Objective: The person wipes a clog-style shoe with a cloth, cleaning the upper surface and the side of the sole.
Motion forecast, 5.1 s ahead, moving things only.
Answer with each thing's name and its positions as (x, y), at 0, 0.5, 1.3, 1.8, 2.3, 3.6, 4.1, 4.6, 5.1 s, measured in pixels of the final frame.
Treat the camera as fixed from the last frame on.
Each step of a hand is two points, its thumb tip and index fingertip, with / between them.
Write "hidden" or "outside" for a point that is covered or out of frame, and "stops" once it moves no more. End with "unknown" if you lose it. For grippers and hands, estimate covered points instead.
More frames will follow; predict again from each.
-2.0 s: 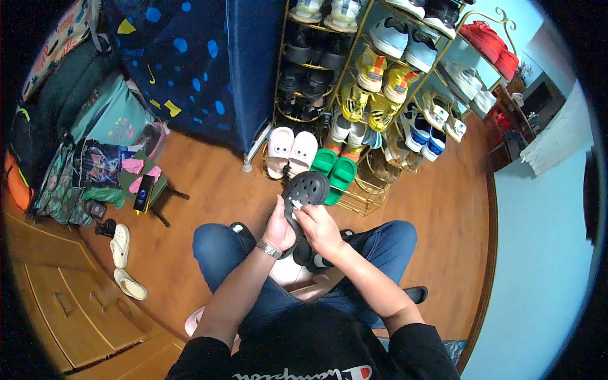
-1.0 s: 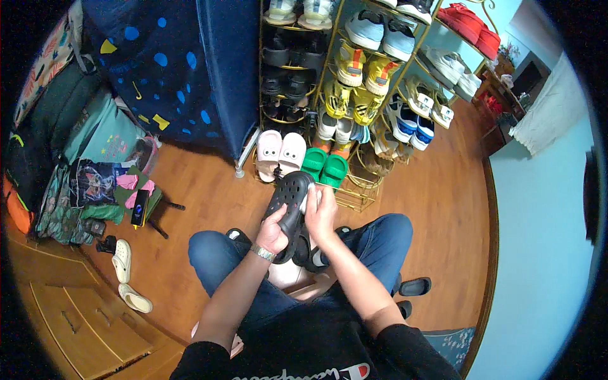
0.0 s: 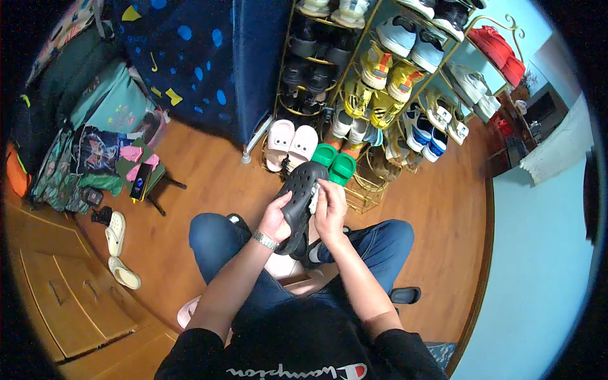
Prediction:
black clog: (299, 203) (301, 210) (291, 204) (277, 210) (289, 201) (299, 201) (291, 197) (285, 190) (280, 185)
small white wiping cloth: (314, 197) (314, 194) hidden hidden hidden (331, 179) (302, 194) (298, 200) (296, 211)
left hand: (287, 192)/(305, 191) (291, 194)/(306, 193) (307, 209)/(313, 198) (305, 218)/(307, 204) (298, 201)/(311, 196) (289, 194)/(302, 189) (272, 184)/(291, 176) (265, 180)/(281, 170) (261, 179)/(278, 169)
right hand: (320, 190)/(323, 180) (316, 191)/(316, 189) (327, 174)/(330, 176) (292, 199)/(294, 196) (309, 195)/(313, 194) (335, 169)/(336, 173) (308, 187)/(309, 187) (303, 192)/(305, 191) (301, 204)/(303, 203)

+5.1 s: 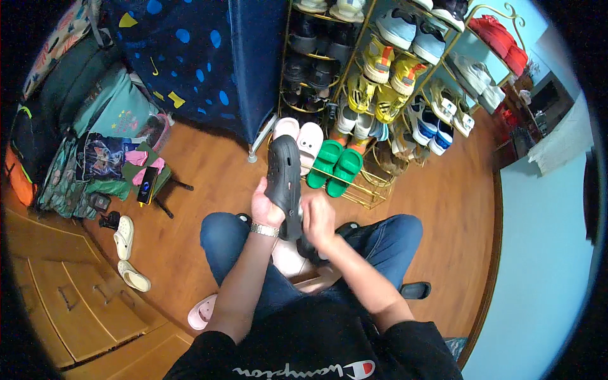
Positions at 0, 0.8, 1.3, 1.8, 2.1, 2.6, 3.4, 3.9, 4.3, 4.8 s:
black clog: (285, 183) (280, 179) (286, 183) (293, 194) (282, 200) (288, 202) (275, 202) (279, 205) stops
small white wiping cloth: (301, 209) (302, 222) (309, 217) (312, 224) (307, 234) (322, 229) (345, 229) (346, 234) (344, 235) (363, 252)
left hand: (265, 177)/(282, 167) (257, 172)/(277, 161) (264, 176)/(282, 165) (274, 177)/(294, 167) (272, 188)/(286, 174) (241, 228)/(243, 215) (272, 218)/(282, 203) (280, 221)/(285, 203) stops
right hand: (306, 201)/(308, 200) (305, 213)/(307, 210) (294, 223)/(316, 203) (295, 233)/(309, 212) (288, 247)/(301, 222) (304, 239)/(315, 217) (348, 214)/(343, 211) (349, 218)/(346, 219) (349, 219)/(344, 221) (378, 243)/(370, 246)

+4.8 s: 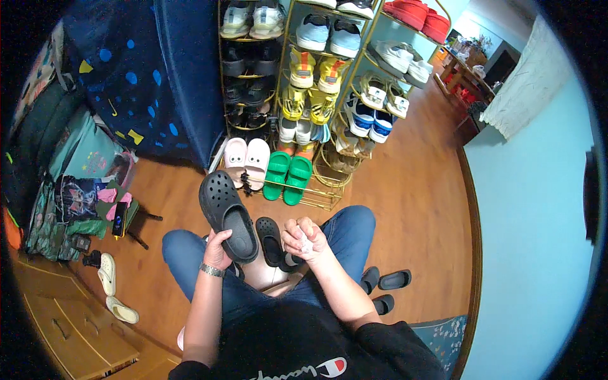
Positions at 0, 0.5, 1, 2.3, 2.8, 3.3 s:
black clog: (228, 216) (235, 216) (242, 223) (248, 222) (254, 236) (245, 221)
small white wiping cloth: (305, 244) (296, 220) (254, 208) hidden hidden (270, 214)
left hand: (230, 231)/(235, 215) (236, 234)/(238, 216) (233, 236)/(247, 226) (254, 244)/(237, 218) (253, 249)/(245, 223) (244, 234)/(235, 214)
right hand: (316, 233)/(311, 238) (298, 206)/(296, 205) (250, 211)/(253, 206) (242, 230)/(243, 228) (244, 227)/(244, 227) (266, 211)/(268, 209)

